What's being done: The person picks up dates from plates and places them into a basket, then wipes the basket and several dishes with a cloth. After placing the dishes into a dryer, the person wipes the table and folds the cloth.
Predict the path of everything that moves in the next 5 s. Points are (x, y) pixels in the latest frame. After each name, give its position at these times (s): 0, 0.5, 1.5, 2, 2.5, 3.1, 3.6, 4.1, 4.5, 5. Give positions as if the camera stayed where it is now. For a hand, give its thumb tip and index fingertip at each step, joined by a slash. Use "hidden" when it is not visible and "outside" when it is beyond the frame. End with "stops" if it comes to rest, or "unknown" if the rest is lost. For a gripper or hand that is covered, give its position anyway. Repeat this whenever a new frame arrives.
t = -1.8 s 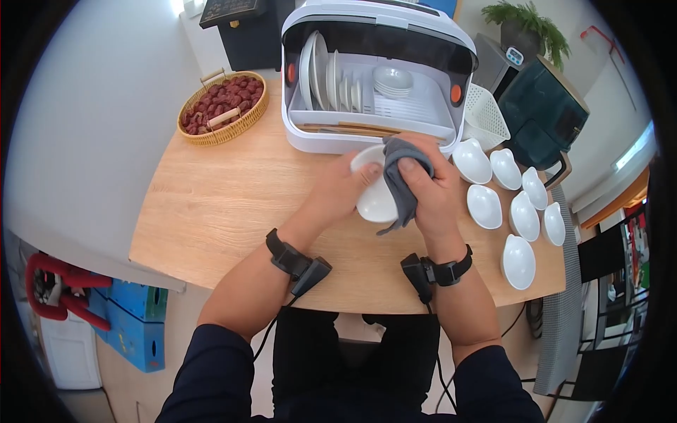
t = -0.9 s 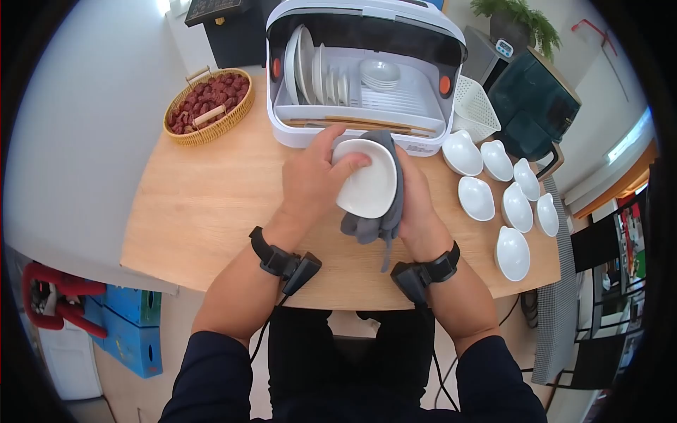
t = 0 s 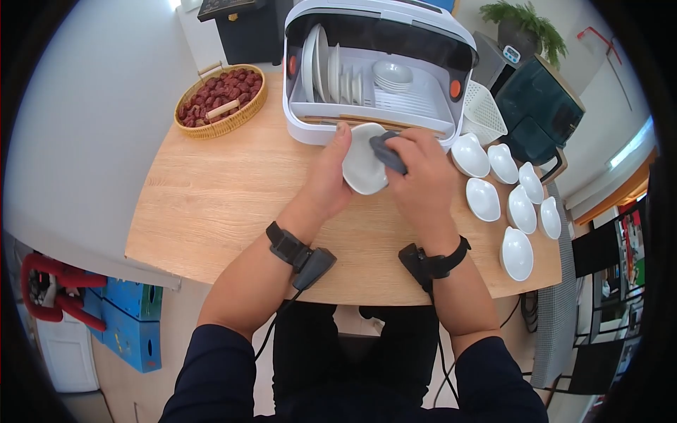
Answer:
gray cloth: (387, 152) (381, 166) (439, 119) (411, 93) (540, 180) (481, 202) (370, 156) (373, 164) (376, 175) (407, 168)
small white squarish dish: (366, 159) (372, 168) (411, 70) (387, 68) (394, 71) stops
small white squarish dish: (482, 199) (482, 199) (482, 199) (482, 199) (474, 197) (392, 175) (356, 178) (363, 177) (364, 170) (366, 156)
left hand: (339, 121)/(378, 127) (348, 124)/(388, 134) (329, 123)/(356, 124) (334, 130)/(354, 132) (344, 135)/(359, 136) (379, 149)/(403, 164) (339, 127)/(380, 142) (341, 125)/(386, 142) (342, 128)/(382, 140) (341, 122)/(370, 125)
right hand: (392, 158)/(393, 141) (395, 174)/(388, 156) (426, 77)/(421, 94) (400, 70)/(397, 78) (487, 198)/(494, 193) (401, 209)/(414, 210) (362, 160)/(370, 144) (381, 175)/(375, 164) (380, 182)/(374, 170) (408, 143)/(403, 129)

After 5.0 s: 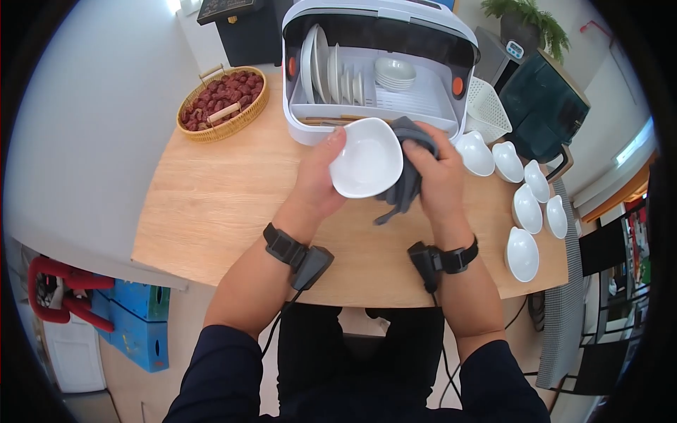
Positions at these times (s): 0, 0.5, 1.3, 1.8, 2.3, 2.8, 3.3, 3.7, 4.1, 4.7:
gray cloth: (407, 169) (366, 177) (370, 200) (407, 167) (374, 157) (384, 174) (387, 206) (399, 199) (434, 104) (457, 104)
small white squarish dish: (366, 158) (342, 148) (349, 144) (361, 149) (365, 163) (360, 157) (345, 139) (381, 121) (409, 63) (396, 67)
left hand: (339, 124)/(369, 126) (350, 138)/(363, 135) (337, 126)/(327, 122) (335, 124)/(362, 122) (339, 123)/(380, 130) (328, 118)/(367, 123) (293, 115)/(338, 107) (311, 114)/(342, 105) (329, 126)/(346, 123) (326, 128)/(340, 128)
right hand: (407, 144)/(402, 129) (373, 164)/(368, 133) (381, 142)/(355, 147) (404, 135)/(402, 129) (384, 173)/(377, 158) (381, 184)/(378, 170) (366, 175)/(366, 192) (393, 144)/(384, 156) (422, 71)/(417, 80) (437, 80)/(440, 92)

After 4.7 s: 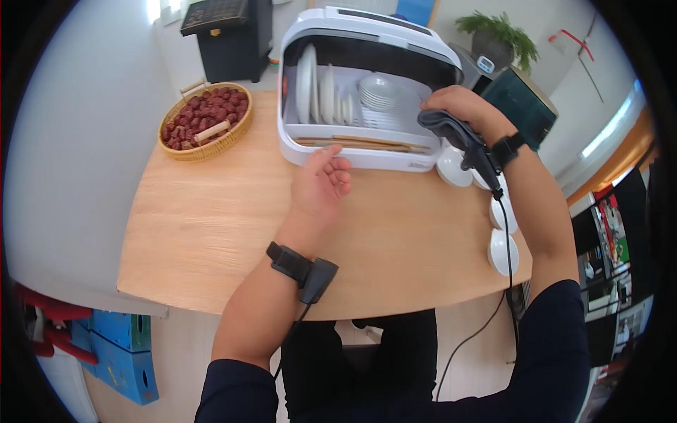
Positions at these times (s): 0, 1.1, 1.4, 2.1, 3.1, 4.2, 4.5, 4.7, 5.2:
gray cloth: (444, 125) (515, 248) (515, 243) (409, 174) (380, 193) (408, 180) (375, 177) (385, 169) (394, 166)
white bowl with tab handle: (502, 252) (462, 219) (459, 213) (371, 178) (366, 191) (367, 201) (337, 222) (358, 208) (370, 193)
left hand: (326, 149)/(338, 148) (352, 164)/(366, 163) (359, 169)/(371, 170) (348, 148)/(372, 147) (353, 154)/(380, 162) (367, 173)/(371, 173) (372, 165)/(384, 155) (365, 167)/(369, 150) (357, 158)/(347, 170)
right hand: (426, 103)/(428, 114) (469, 245)/(474, 250) (465, 242)/(472, 247) (403, 146)/(404, 144) (390, 201)/(383, 191) (411, 169)/(406, 152) (372, 217)/(368, 194) (390, 187)/(385, 160) (406, 161)/(384, 154)

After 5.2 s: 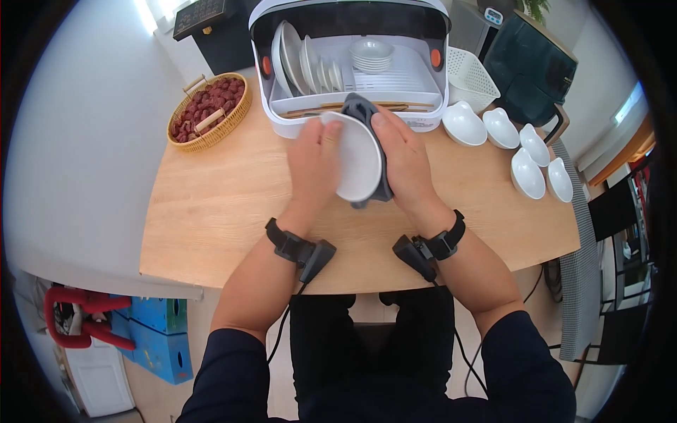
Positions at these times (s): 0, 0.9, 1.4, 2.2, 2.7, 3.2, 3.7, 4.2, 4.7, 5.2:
gray cloth: (368, 125) (381, 172) (356, 148) (358, 183) (379, 135) (372, 165) (378, 191) (408, 126) (417, 115) (473, 180)
white bowl with tab handle: (354, 158) (345, 137) (351, 162) (359, 146) (347, 149) (342, 152) (329, 127) (393, 65) (397, 73) (405, 76)
left hand: (332, 122)/(329, 136) (310, 115)/(343, 108) (323, 117)/(364, 120) (320, 119)/(367, 126) (302, 111)/(354, 110) (312, 113)/(363, 118) (280, 112)/(318, 97) (302, 114)/(326, 110) (310, 118)/(331, 116) (319, 120)/(336, 119)
right hand: (378, 116)/(358, 113) (368, 124)/(366, 118) (358, 157)/(354, 138) (354, 183)/(345, 169) (379, 134)/(378, 116) (361, 149)/(361, 142) (355, 179)/(353, 160) (398, 91)/(404, 87) (400, 84)/(413, 83) (463, 148)/(470, 145)

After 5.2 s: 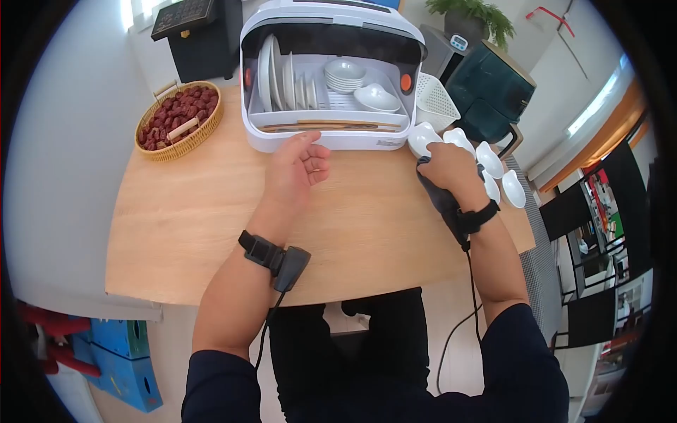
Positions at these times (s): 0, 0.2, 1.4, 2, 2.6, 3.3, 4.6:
gray cloth: (437, 192) (429, 190) (341, 154) (364, 193) (363, 141) (350, 187) (372, 141)
white bowl with tab handle: (423, 139) (427, 140) (354, 149) (372, 141) (379, 179) (382, 147) (381, 164)
left hand: (304, 136)/(318, 136) (305, 138)/(317, 138) (317, 141)/(339, 133) (315, 130)/(333, 122) (324, 145)/(354, 150) (328, 136)/(350, 130) (345, 146)/(344, 160)
right hand: (429, 164)/(434, 161) (427, 165)/(431, 165) (340, 159)/(339, 147) (360, 173)/(362, 167) (364, 154)/(363, 146) (347, 194)/(339, 185) (382, 130)/(347, 135)

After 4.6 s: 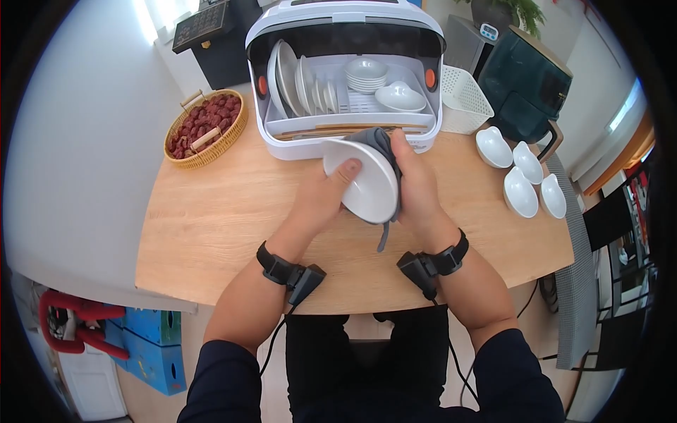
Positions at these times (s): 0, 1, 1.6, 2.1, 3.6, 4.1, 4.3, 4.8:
gray cloth: (383, 148) (367, 202) (379, 171) (359, 156) (468, 114) (526, 178) (523, 179) (521, 175)
white bowl with tab handle: (366, 182) (338, 151) (338, 161) (355, 184) (391, 91) stops
white bowl with tab handle: (494, 148) (494, 148) (494, 148) (494, 148) (494, 148) (494, 148) (488, 139) (490, 131)
left hand: (354, 154)/(358, 168) (319, 145)/(303, 125) (304, 138)/(339, 129) (331, 145)/(365, 146) (313, 146)/(338, 143) (323, 149)/(342, 148) (321, 150)/(340, 148) (327, 153)/(345, 150)
right hand: (392, 135)/(355, 142) (368, 151)/(363, 141) (386, 142)/(374, 134) (371, 165)/(367, 160) (409, 108)/(416, 112) (474, 160)/(482, 162) (478, 162)/(481, 163) (478, 152)/(481, 154)

